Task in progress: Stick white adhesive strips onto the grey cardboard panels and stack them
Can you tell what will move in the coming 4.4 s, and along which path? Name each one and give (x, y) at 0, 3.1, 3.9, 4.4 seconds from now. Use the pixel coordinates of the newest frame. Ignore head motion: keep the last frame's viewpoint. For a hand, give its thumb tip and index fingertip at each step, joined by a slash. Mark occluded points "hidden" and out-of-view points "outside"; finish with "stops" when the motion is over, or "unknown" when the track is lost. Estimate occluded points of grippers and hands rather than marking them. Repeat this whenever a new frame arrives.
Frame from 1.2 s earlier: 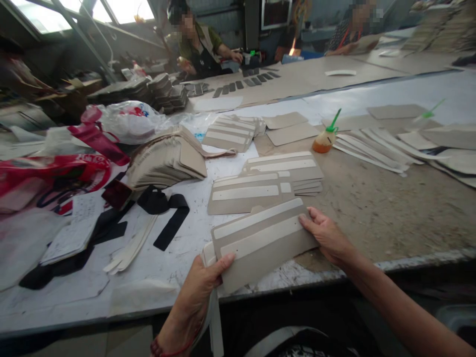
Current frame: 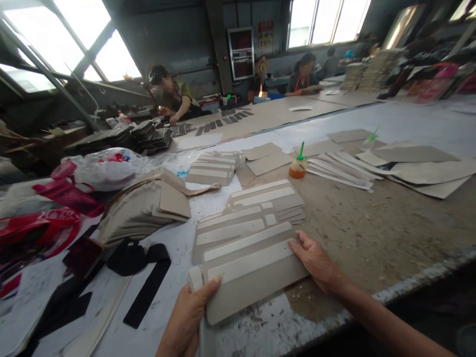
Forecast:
grey cardboard panel with two white strips: (255, 272) (242, 234) stops
grey cardboard panel: (269, 164) (278, 158) (294, 296) (294, 296)
bunch of white adhesive strips: (198, 293) (203, 299) outside outside
left hand: (220, 272)/(219, 271) (220, 285)/(219, 284) outside outside
right hand: (288, 237)/(282, 233) (289, 120)/(297, 120) (249, 343)/outside outside

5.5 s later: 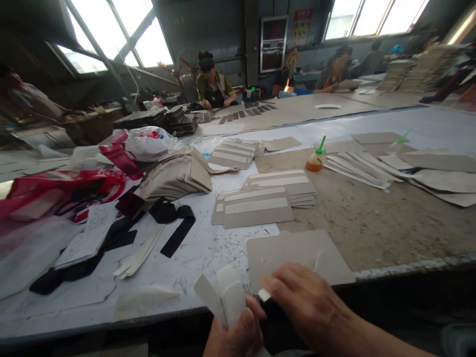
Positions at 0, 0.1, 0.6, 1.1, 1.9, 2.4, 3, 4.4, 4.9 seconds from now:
bunch of white adhesive strips: (231, 305) (232, 301) (235, 305) (218, 284) (218, 281) (224, 277) (255, 274) hidden hidden
white adhesive strip: (297, 278) (301, 272) (297, 254) (285, 242) (286, 243) (284, 239) stops
left hand: (249, 302)/(257, 313) (256, 299)/(256, 312) (248, 287)/(255, 284) (247, 265)/(253, 251) (248, 264)/(254, 250) (250, 264)/(256, 248) (243, 266)/(257, 247) unknown
right hand: (280, 289)/(266, 283) (268, 308)/(253, 297) (273, 252)/(276, 260) (259, 239)/(262, 242) (259, 239)/(261, 241) (290, 236)/(295, 240) (289, 234)/(294, 232) (312, 231)/(319, 228) (321, 230)/(325, 231)

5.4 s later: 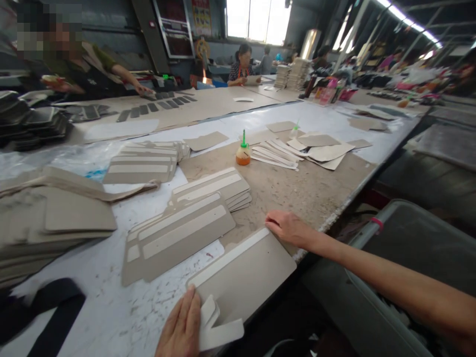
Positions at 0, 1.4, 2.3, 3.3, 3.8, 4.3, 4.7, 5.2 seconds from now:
bunch of white adhesive strips: (210, 325) outside outside (207, 333) outside outside outside outside
white adhesive strip: hidden hidden hidden hidden hidden hidden outside (275, 299)
left hand: (186, 329)/(204, 295) (187, 333)/(199, 300) (192, 330)/(198, 303) (189, 330)/(197, 300) (166, 350)/(169, 337) outside/(200, 346) outside/(224, 350) outside
right hand: (268, 223)/(268, 226) (241, 274)/(238, 248) (217, 294)/(204, 277) (215, 299)/(195, 289) (229, 284)/(211, 279) (210, 298)/(202, 289) (205, 334)/(221, 327) (241, 282)/(249, 288)

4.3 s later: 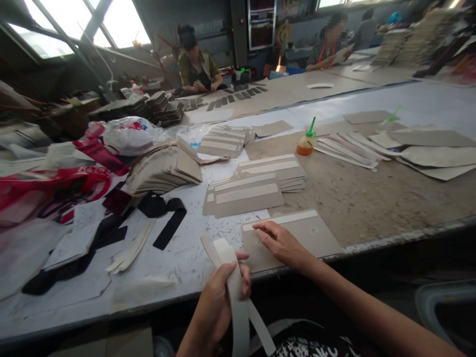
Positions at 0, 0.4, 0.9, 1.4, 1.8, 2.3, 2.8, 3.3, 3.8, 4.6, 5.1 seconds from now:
bunch of white adhesive strips: (234, 286) (241, 289) (240, 312) (228, 272) (231, 285) (231, 292) (232, 282) (234, 275) (234, 275) (237, 289) (240, 287)
white adhesive strip: hidden (250, 289) (309, 257) (269, 269) (270, 284) (267, 296) (268, 281) (267, 277) (267, 278) (282, 243) (280, 240)
left hand: (235, 259)/(247, 256) (256, 276)/(260, 270) (267, 292)/(271, 292) (247, 261)/(240, 272) (247, 274)/(239, 289) (245, 275)/(241, 292) (244, 263)/(238, 285) (249, 264)/(242, 282) (251, 268)/(245, 278) (255, 271)/(260, 256) (256, 270)/(262, 256)
right hand: (257, 234)/(251, 230) (253, 246)/(262, 252) (282, 234)/(287, 244) (256, 260)/(264, 270) (254, 274)/(262, 291) (259, 292)/(258, 298) (258, 270)/(265, 279) (257, 266)/(264, 277) (260, 274)/(264, 284) (264, 239)/(268, 243) (262, 237)/(265, 238)

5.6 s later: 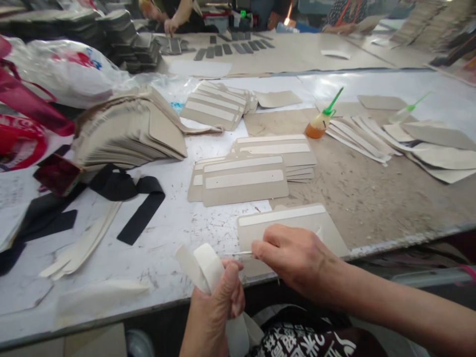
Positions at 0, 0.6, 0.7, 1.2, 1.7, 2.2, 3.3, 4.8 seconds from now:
bunch of white adhesive strips: (216, 283) (217, 314) (219, 318) (220, 320) (223, 317) (223, 304) (226, 303) (232, 299)
white adhesive strip: (279, 252) (285, 287) (288, 287) (280, 306) (281, 307) (278, 293) (281, 299) (282, 291)
left hand: (234, 255)/(233, 268) (249, 290)/(238, 323) (251, 294)/(242, 328) (252, 299)/(249, 303) (248, 291)/(237, 318) (244, 280)/(235, 316) (251, 282)/(242, 302) (254, 281)/(244, 302)
right hand: (263, 256)/(261, 261) (266, 291)/(257, 292) (266, 291)/(258, 295) (263, 301)/(265, 311) (273, 314)/(272, 319) (267, 305)/(265, 289) (268, 277)/(260, 269) (279, 259)/(284, 273)

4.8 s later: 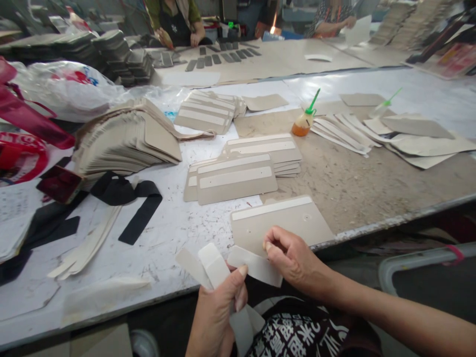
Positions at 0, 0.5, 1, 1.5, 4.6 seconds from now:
bunch of white adhesive strips: (223, 280) (235, 273) (226, 285) (225, 285) (259, 271)
white adhesive strip: (268, 271) (282, 233) (277, 226) (276, 226) (275, 220)
left hand: (243, 263)/(235, 283) (245, 259)/(247, 252) (243, 263)/(253, 241) stops
right hand: (266, 244)/(271, 255) (265, 231)/(271, 236) (256, 225)/(261, 227) (255, 225)/(260, 226) (281, 206)/(281, 180)

